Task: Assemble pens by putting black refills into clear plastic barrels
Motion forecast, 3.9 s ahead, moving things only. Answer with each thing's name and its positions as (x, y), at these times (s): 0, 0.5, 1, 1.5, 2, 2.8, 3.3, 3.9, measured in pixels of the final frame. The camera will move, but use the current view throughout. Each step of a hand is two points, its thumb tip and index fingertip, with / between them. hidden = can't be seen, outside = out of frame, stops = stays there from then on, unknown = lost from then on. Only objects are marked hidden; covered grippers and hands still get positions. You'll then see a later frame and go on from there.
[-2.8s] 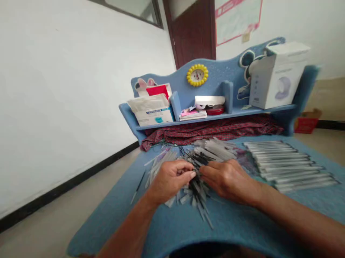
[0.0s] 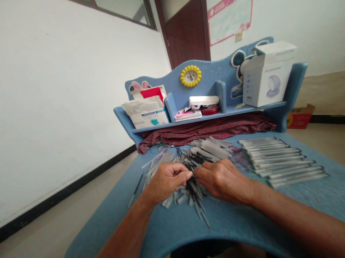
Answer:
clear plastic pen barrel: hidden hidden hidden hidden (209, 151) (207, 159) (209, 151) (200, 161)
black pen refill: (192, 173) (193, 173) (193, 175) hidden hidden (200, 165) (204, 155) (200, 163)
left hand: (191, 174)/(188, 183) (191, 173)/(187, 184) (192, 178)/(191, 179) (182, 202)/(180, 204) (176, 204)/(176, 204) (191, 182)/(186, 183) (189, 169)/(188, 175) (188, 179)/(185, 188)
right hand: (200, 177)/(202, 180) (201, 177)/(203, 181) (200, 179)/(204, 182) (202, 171)/(206, 174) (208, 158)/(213, 160) (211, 150)/(213, 150) (213, 146)/(213, 147) (205, 155)/(206, 154)

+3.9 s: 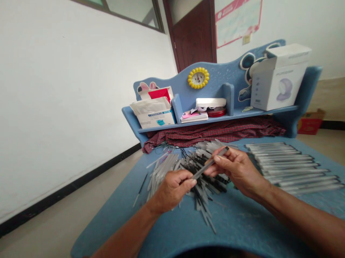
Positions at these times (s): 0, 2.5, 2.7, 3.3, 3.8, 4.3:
clear plastic pen barrel: (210, 163) hidden hidden (299, 205) stops
left hand: (195, 180)/(191, 190) (183, 193)/(180, 197) (178, 177)/(177, 183) (172, 181)/(168, 185) (174, 182)/(169, 188) (174, 176)/(171, 182)

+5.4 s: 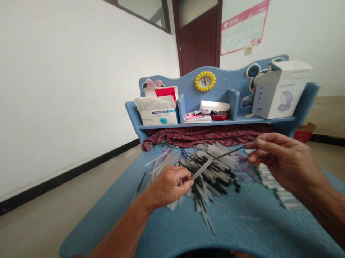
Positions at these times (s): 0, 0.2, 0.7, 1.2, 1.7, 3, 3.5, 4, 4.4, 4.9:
clear plastic pen barrel: (200, 171) (201, 172) (206, 181) (208, 176) (208, 176) (215, 189) stops
black pen refill: (233, 150) (232, 152) (230, 166) (209, 175) (209, 175) (215, 189) stops
left hand: (190, 182)/(189, 187) (192, 184)/(192, 188) (195, 190)/(197, 193) (200, 188)/(200, 191) (201, 189)/(200, 191) (205, 199)/(205, 204) (203, 201)/(201, 205) stops
right hand: (257, 142)/(259, 142) (254, 144)/(255, 144) (248, 149)/(251, 149) (232, 170)/(230, 175) (243, 184)/(241, 187) (229, 187)/(232, 184) (232, 193)/(232, 188) (230, 192)/(229, 189) (230, 190)/(231, 193) (231, 189)/(231, 187)

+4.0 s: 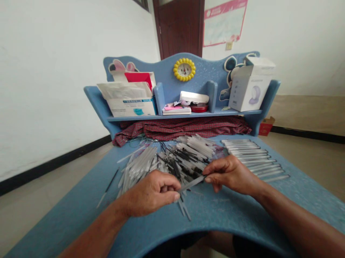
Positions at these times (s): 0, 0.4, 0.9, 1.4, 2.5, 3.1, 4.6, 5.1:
clear plastic pen barrel: (191, 184) (191, 184) (192, 183) (192, 184) (192, 186) (190, 184) (193, 178) (191, 179)
left hand: (179, 198)/(175, 201) (179, 198)/(175, 202) (178, 196)/(175, 200) (179, 197)/(176, 201) (181, 200)/(177, 202) (181, 192)/(179, 196) (150, 180)/(148, 185) (149, 182)/(148, 185)
right hand: (204, 183)/(204, 180) (204, 181)/(206, 184) (204, 180)/(205, 177) (204, 177)/(211, 185) (202, 182)/(213, 191) (204, 174)/(211, 186) (206, 181)/(201, 183) (205, 181)/(201, 184)

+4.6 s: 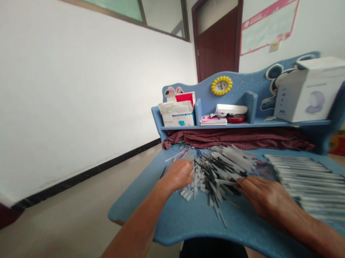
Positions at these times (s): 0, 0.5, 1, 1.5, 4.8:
left hand: (191, 175)/(189, 179) (190, 177)/(190, 178) (209, 179)/(205, 177) (216, 179)/(212, 178) (183, 163)/(183, 167)

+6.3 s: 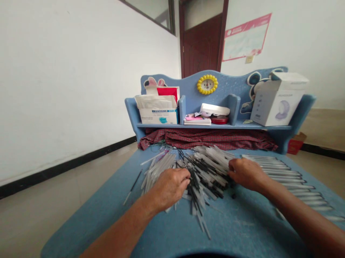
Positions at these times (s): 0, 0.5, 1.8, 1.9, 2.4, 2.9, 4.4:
black pen refill: hidden (187, 203) (191, 158) (191, 158) (195, 160) (203, 166) hidden
clear plastic pen barrel: hidden (218, 152) (222, 161) (222, 161) (223, 161) (221, 166) hidden
left hand: (187, 181)/(188, 186) (183, 177)/(188, 181) (180, 159)/(177, 156) (180, 159)/(177, 156) (186, 163)/(183, 161) (200, 170)/(204, 166) (235, 191)/(232, 193)
right hand: (232, 171)/(232, 174) (223, 171)/(225, 176) (219, 163)/(215, 160) (218, 163)/(214, 160) (217, 166)/(214, 161) (218, 170)/(213, 169) (236, 149)/(232, 151)

